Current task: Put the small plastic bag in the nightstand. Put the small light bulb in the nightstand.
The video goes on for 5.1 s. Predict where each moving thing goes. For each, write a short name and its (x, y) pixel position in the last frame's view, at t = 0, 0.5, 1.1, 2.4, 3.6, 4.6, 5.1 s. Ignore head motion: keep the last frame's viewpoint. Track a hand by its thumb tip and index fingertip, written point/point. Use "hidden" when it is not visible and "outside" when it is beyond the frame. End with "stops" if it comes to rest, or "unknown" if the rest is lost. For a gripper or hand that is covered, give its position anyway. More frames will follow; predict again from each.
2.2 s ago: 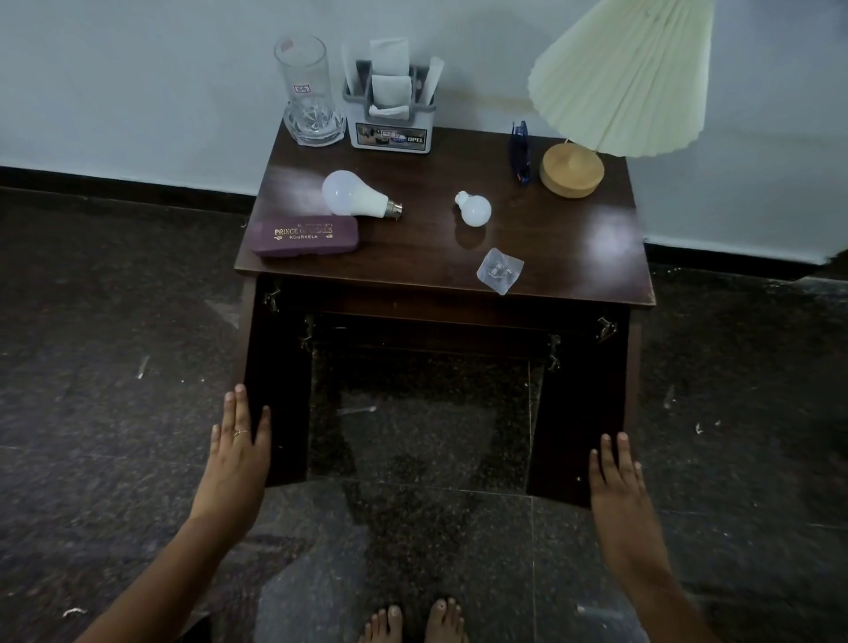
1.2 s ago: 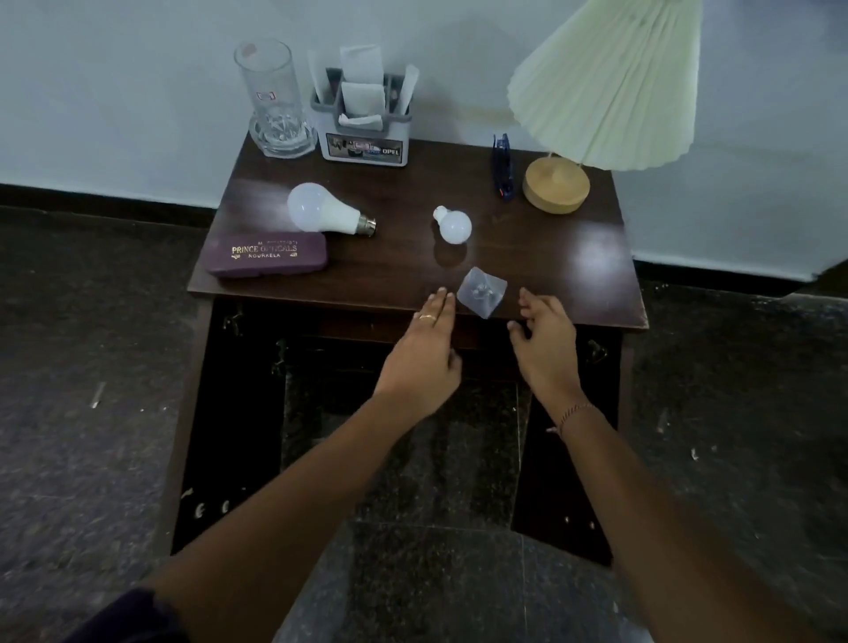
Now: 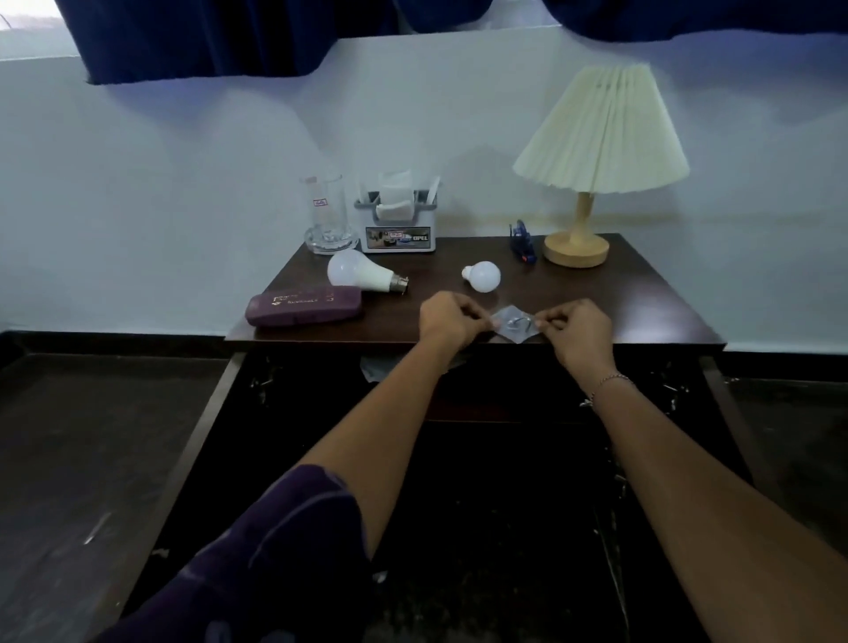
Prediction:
small clear plastic bag: (514, 323) (513, 324) (507, 325) (476, 389) (467, 384) stops
small white light bulb: (482, 276) (482, 276) (482, 276) (482, 276) (482, 276) (482, 275) (453, 280)
left hand: (499, 326)/(487, 324) (485, 316)/(478, 319) (478, 316)/(478, 320) (439, 377)/(439, 375) (448, 307)/(462, 304) (493, 285)/(470, 271) (473, 286)/(444, 280)
right hand: (539, 322)/(540, 319) (540, 328)/(539, 324) (531, 323)/(531, 319) (491, 388)/(492, 389) (514, 299)/(507, 284) (495, 285)/(486, 271) (473, 297)/(462, 278)

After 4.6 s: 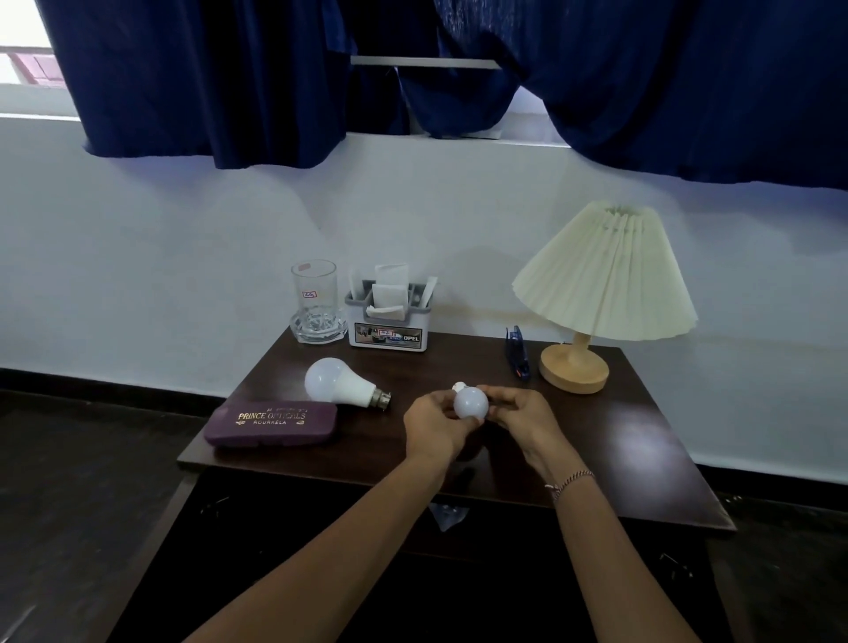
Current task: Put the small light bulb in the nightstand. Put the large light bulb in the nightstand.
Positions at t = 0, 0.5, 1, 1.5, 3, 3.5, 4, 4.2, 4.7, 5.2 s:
small white light bulb: (470, 402) (435, 425) (396, 474) (325, 528) (315, 488) (323, 489) stops
left hand: (481, 419)/(459, 394) (456, 438)/(427, 418) (399, 499)/(382, 451) (306, 539)/(302, 518) (300, 507)/(307, 498) (303, 519)/(318, 506) (296, 521)/(316, 504) (300, 513)/(316, 520) (311, 403)/(322, 385) (302, 366)/(308, 375)
right hand: (484, 412)/(476, 391) (457, 441)/(446, 419) (428, 450)/(415, 440) (363, 536)/(357, 528) (354, 516)/(355, 505) (342, 531)/(346, 513) (339, 529)/(338, 508) (345, 526)/(345, 507) (388, 439)/(382, 427) (398, 411)/(397, 403)

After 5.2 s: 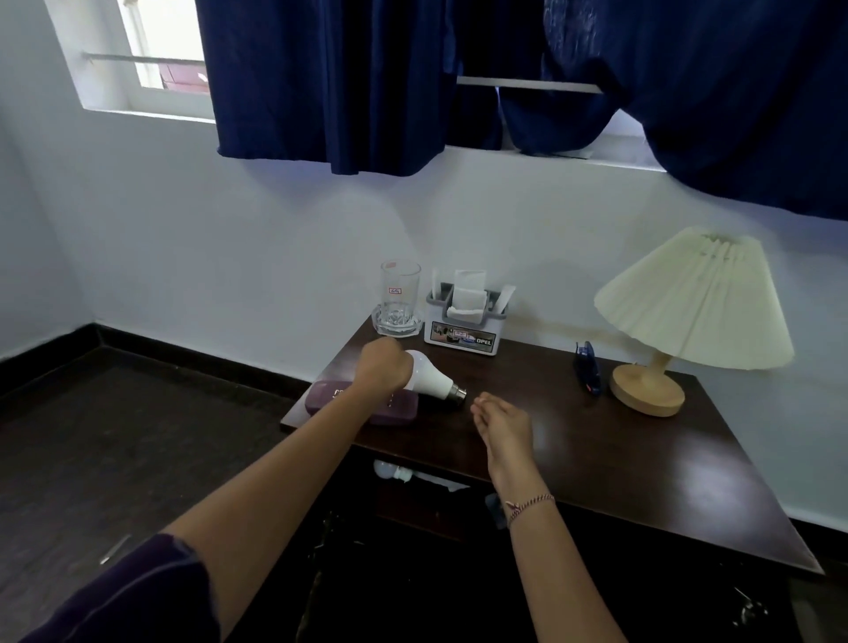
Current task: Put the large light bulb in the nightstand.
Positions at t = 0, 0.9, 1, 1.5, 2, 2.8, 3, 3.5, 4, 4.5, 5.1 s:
large white light bulb: (427, 377) (442, 374) (441, 381) (465, 440) (479, 508) (524, 569) (545, 559) (571, 534) (575, 522) stops
left hand: (393, 355)/(395, 364) (401, 358)/(399, 380) (401, 364)/(402, 389) (417, 414)/(427, 422) (431, 476)/(444, 471) (500, 552)/(492, 532) (514, 535)/(513, 526) (533, 509)/(542, 524) (541, 500)/(539, 504) (542, 506)/(547, 516) (468, 524)/(478, 533)
right hand: (476, 407)/(473, 400) (496, 398)/(497, 384) (496, 407)/(500, 392) (523, 468)/(531, 450) (555, 540)/(554, 519) (574, 584)/(575, 567) (593, 586)/(591, 567) (611, 562)/(612, 545) (606, 542)/(608, 528) (600, 557)/(616, 533) (530, 558)/(522, 542)

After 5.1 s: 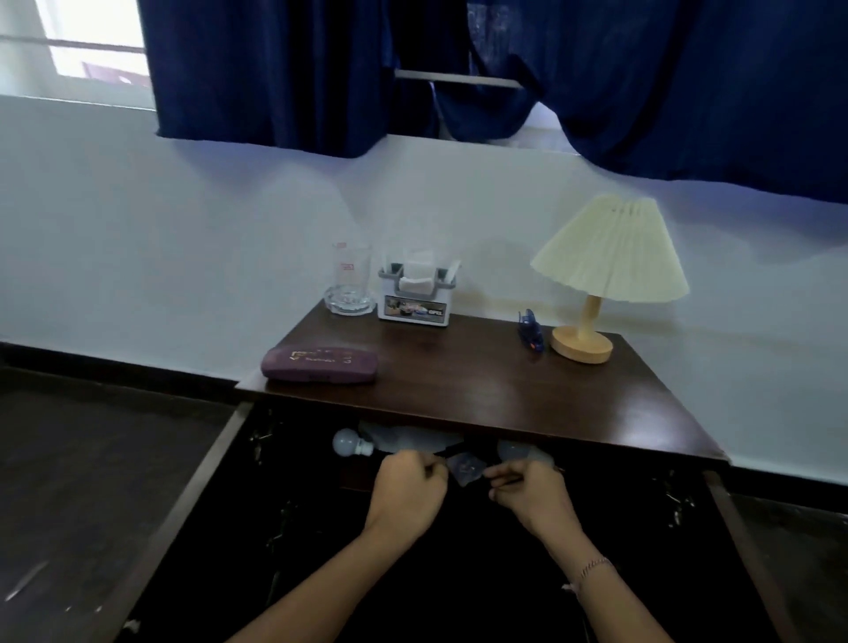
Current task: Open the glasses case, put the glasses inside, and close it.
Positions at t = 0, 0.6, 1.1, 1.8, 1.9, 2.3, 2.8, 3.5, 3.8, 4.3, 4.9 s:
purple glasses case: (319, 365) (319, 365) (323, 365) (387, 361) (407, 359) (426, 370) (412, 368) (418, 369) (427, 369) (440, 368) (439, 365)
left hand: (434, 459)/(443, 470) (321, 390)/(336, 385) (259, 372)/(258, 342) (355, 369)/(339, 343) (373, 368)/(359, 342) (399, 378)/(394, 344) (400, 373)/(399, 348) (399, 375)/(389, 333) (398, 382)/(385, 319) (407, 396)/(404, 336) (409, 391)/(410, 335)
right hand: (493, 496)/(485, 482) (401, 396)/(393, 380) (366, 381)/(372, 358) (401, 382)/(420, 352) (421, 379)/(441, 350) (428, 380)/(446, 353) (420, 372)/(430, 352) (428, 360)/(436, 355) (449, 344)/(455, 355) (487, 335)/(480, 343) (519, 346)/(515, 327)

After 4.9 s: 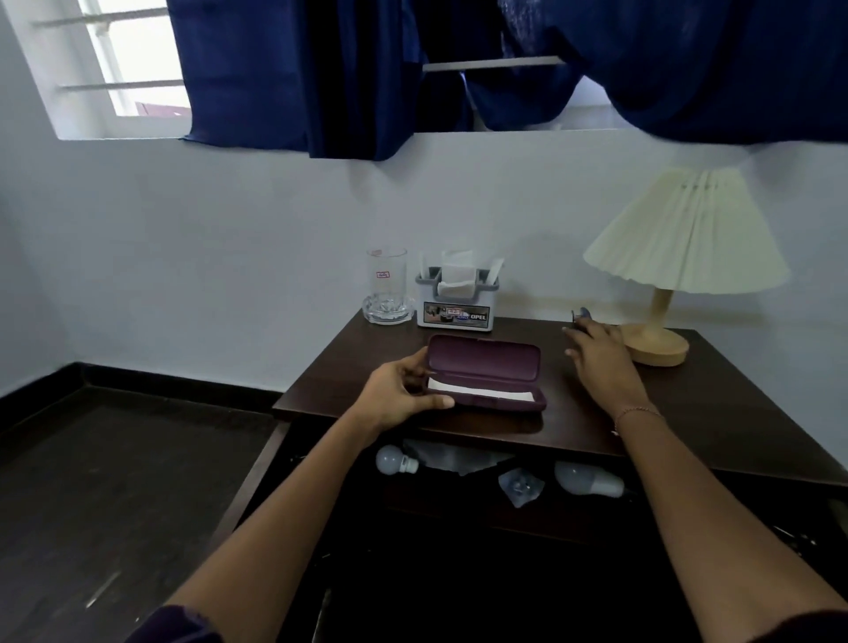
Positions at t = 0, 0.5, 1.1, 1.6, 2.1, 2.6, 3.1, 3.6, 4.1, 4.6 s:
blue-framed glasses: (582, 318) (583, 326) (576, 336) (539, 329) (490, 383) (471, 384) (477, 386) (475, 378) hidden hidden
left hand: (452, 406)/(450, 344) (452, 403)/(445, 341) (454, 401)/(431, 330) (451, 403)/(428, 334) (448, 407)/(437, 349) (447, 408)/(434, 350) (447, 406)/(431, 350) (448, 395)/(431, 354) (449, 383)/(432, 357) (443, 386)/(432, 352)
right hand: (574, 349)/(567, 328) (590, 355)/(578, 344) (566, 350)/(581, 329) (576, 353)/(578, 342) (529, 376)/(530, 366) (510, 389)/(510, 382) (492, 415)/(540, 327) (501, 408)/(532, 337) (509, 398)/(525, 349) (532, 374)/(525, 357)

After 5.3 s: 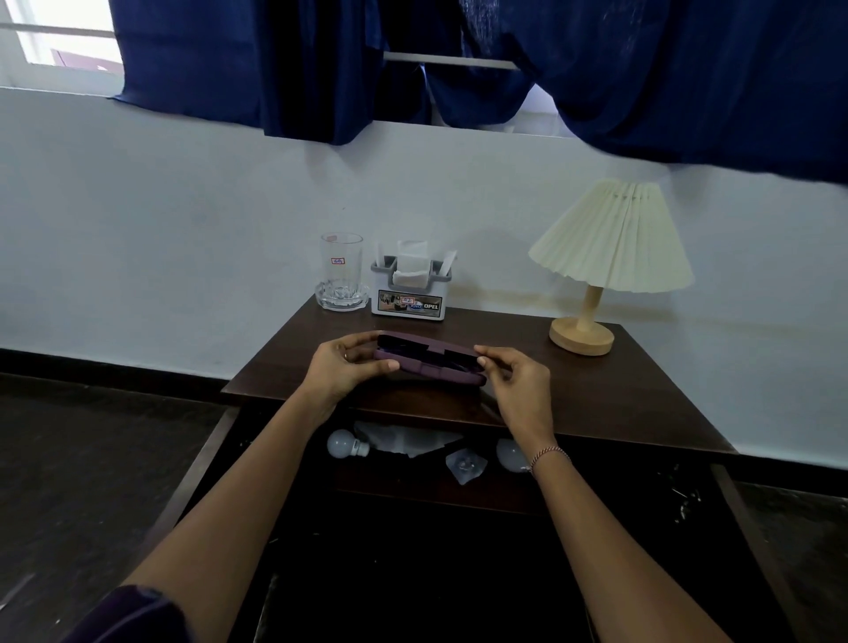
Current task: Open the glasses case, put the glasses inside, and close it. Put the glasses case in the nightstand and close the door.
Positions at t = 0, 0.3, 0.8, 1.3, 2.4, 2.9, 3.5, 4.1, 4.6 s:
purple glasses case: (429, 359) (425, 357) (426, 357) (427, 360) (442, 490) (446, 476) (445, 470) (457, 460) (457, 460)
left hand: (396, 369)/(387, 337) (396, 361)/(385, 334) (396, 360)/(389, 333) (396, 364)/(388, 342) (411, 506)/(401, 469) (414, 492)/(409, 465) (404, 493)/(396, 442) (273, 530)/(255, 446) outside/(109, 553)
right hand: (483, 359)/(477, 346) (476, 364)/(472, 348) (460, 377)/(466, 349) (462, 377)/(466, 354) (482, 514)/(482, 488) (481, 503)/(478, 478) (485, 504)/(486, 467) (570, 537)/(570, 481) outside/(763, 597)

